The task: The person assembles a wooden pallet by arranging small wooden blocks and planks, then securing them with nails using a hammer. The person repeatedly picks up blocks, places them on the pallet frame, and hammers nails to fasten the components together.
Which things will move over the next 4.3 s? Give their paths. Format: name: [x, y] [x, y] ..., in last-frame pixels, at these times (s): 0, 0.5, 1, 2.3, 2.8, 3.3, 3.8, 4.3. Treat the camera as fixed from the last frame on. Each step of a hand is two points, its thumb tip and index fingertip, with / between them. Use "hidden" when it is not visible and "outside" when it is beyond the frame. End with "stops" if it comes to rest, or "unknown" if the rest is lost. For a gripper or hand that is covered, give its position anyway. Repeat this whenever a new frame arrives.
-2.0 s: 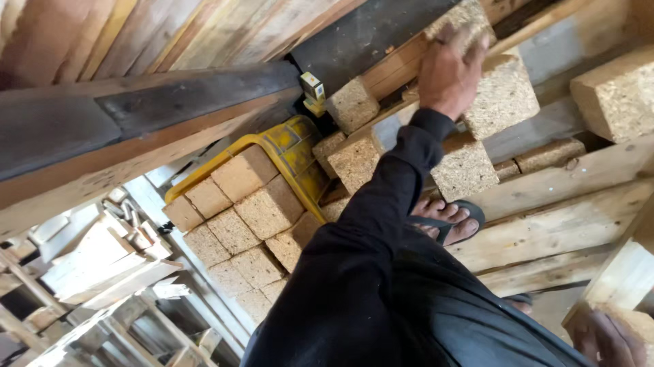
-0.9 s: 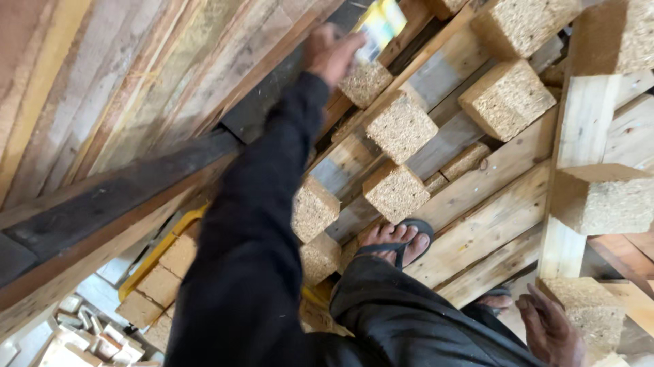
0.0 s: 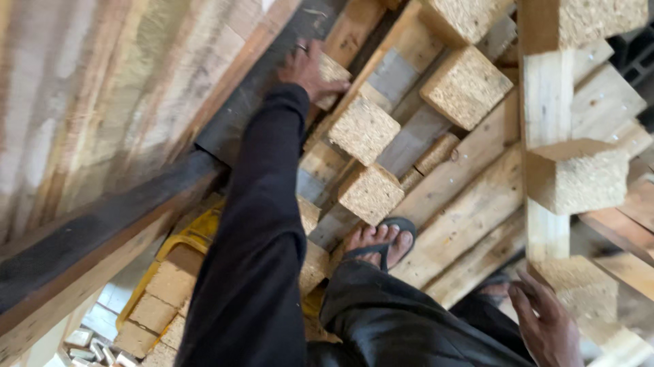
reddish plank with three blocks: [327, 80] [323, 85] [322, 75] [299, 120] stops
pale plank with three blocks: [557, 173] [554, 171] [555, 171] [585, 174] [571, 169] outside [339, 48] [342, 63]
left hand: [345, 88]/[318, 47] [333, 76]/[332, 37] [339, 83]/[320, 42] [486, 211]/[488, 194] [587, 99]/[599, 82] [384, 29]/outside [353, 74]/[319, 32] [342, 58]/[331, 32]
right hand: [514, 293]/[521, 275] [516, 307]/[524, 286] [513, 301]/[520, 281] [524, 200]/[601, 158] [599, 178]/outside [475, 198]/[466, 174] [460, 220]/[455, 205] [439, 219]/[436, 204]

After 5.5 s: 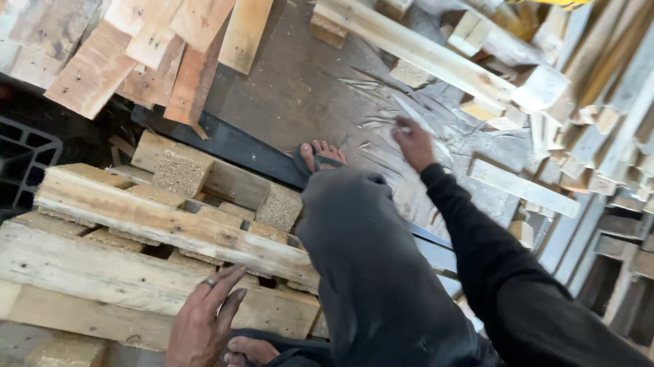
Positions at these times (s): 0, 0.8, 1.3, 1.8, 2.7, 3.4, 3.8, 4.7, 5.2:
pale plank with three blocks: [419, 56] [375, 109] [347, 114] outside outside outside outside outside outside
left hand: [239, 297]/[238, 272] [254, 285]/[250, 264] [244, 258]/[219, 225] [69, 280]/outside outside outside outside [284, 305]/[270, 263] outside
right hand: [383, 122]/[389, 107] [365, 134]/[369, 92] [363, 129]/[352, 101] outside outside [178, 366]/outside outside [273, 316]/[249, 290] [319, 344]/[301, 325]

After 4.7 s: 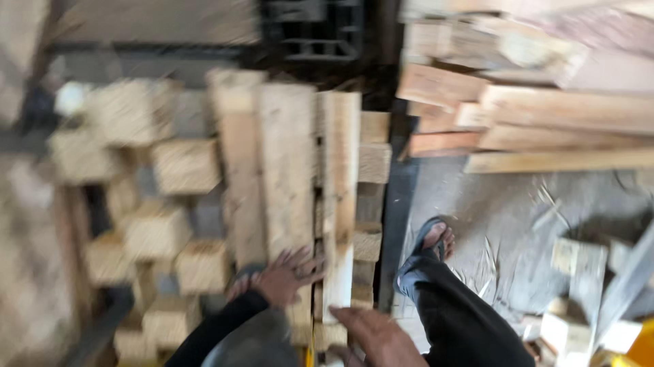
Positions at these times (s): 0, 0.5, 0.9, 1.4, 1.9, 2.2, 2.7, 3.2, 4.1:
pale plank with three blocks: [110, 250] [92, 186] [74, 261] [74, 261] [74, 261] [74, 261] [74, 261] hidden hidden
left hand: [299, 304]/[326, 274] [81, 144]/[55, 108] [183, 243]/[162, 223] outside outside outside outside outside outside
right hand: [338, 349]/[339, 310] outside/[312, 347] outside/[337, 342] outside outside outside outside outside outside/[239, 345]

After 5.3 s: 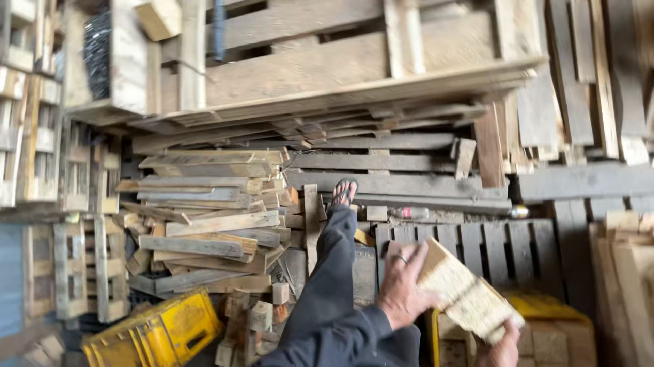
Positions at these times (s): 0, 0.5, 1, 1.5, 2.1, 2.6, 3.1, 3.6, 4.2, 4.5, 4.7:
row of three chipboard blocks: [465, 294] [321, 24] outside outside hidden hidden hidden hidden outside stops
row of three chipboard blocks: outside outside outside outside outside outside outside [463, 300] [316, 2] outside outside
left hand: [440, 299]/[421, 244] [267, 9]/[272, 18] outside/[270, 14] [309, 24]/outside [353, 166]/[367, 158] [462, 359]/[468, 342] [450, 350]/[458, 335] [433, 272]/[440, 249] [273, 37]/[273, 52] [269, 21]/[256, 32] [274, 17]/[259, 31]
right hand: [512, 315]/[501, 302] [369, 34]/[375, 50] outside outside [353, 166]/[359, 162] outside outside [463, 348]/[470, 347] [372, 24]/[382, 24] outside outside

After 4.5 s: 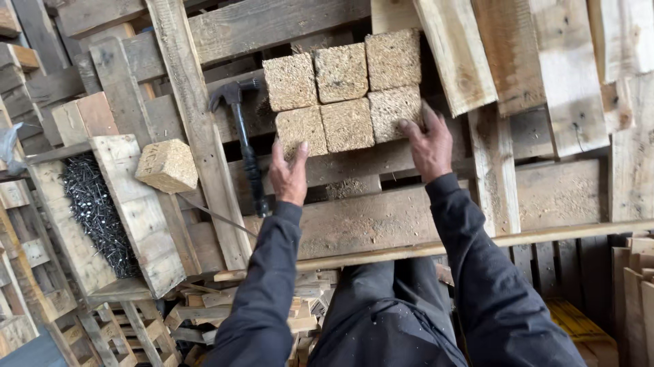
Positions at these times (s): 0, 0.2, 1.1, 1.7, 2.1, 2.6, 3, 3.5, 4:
row of three chipboard blocks: [342, 72] [342, 72] [328, 22] hidden hidden hidden hidden hidden [352, 31]
row of three chipboard blocks: [347, 124] [348, 126] [324, 77] hidden hidden hidden hidden hidden [334, 84]
chipboard block: outside outside outside outside outside outside [517, 354] outside [525, 318]
chipboard block: outside outside outside outside outside outside outside outside [574, 360]
left hand: [302, 146]/[275, 139] [308, 141]/[277, 134] [287, 76]/[226, 63] [422, 281]/[435, 271] [452, 366]/[470, 347] [528, 363]/[534, 347] [520, 353]/[514, 340] outside/[513, 366] [518, 345]/[519, 322]
right hand: [404, 120]/[426, 94] [404, 118]/[429, 93] [374, 84]/[403, 55] [439, 300]/[442, 291] outside outside outside outside [593, 366]/[589, 353]

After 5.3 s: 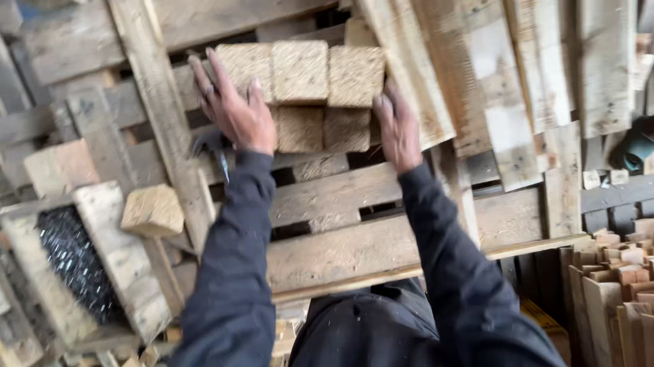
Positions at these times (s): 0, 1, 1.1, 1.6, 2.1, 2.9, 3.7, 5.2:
chipboard block: [245, 71] [231, 95] [231, 95] [231, 95] [231, 95] [231, 95] [231, 95] [260, 96]
chipboard block: [299, 71] [294, 73] [296, 76] [307, 98] [297, 93] [441, 275] [411, 260] [430, 256]
chipboard block: [356, 76] [351, 77] [380, 116] [528, 245] [533, 243] [509, 244] [523, 246] [523, 246]
left hand: [258, 75]/[213, 50] [326, 109]/[319, 27] [332, 114]/[317, 32] [316, 116]/[311, 50] [296, 120]/[295, 42] [443, 294]/[434, 232] [379, 246]/[383, 227] [262, 118]/[242, 63]
right hand: [376, 89]/[382, 77] [346, 122]/[345, 51] [367, 152]/[378, 89] [525, 231]/[566, 238] [494, 253]/[554, 219] [486, 250]/[532, 230] [423, 283]/[429, 261] [386, 246]/[388, 239]

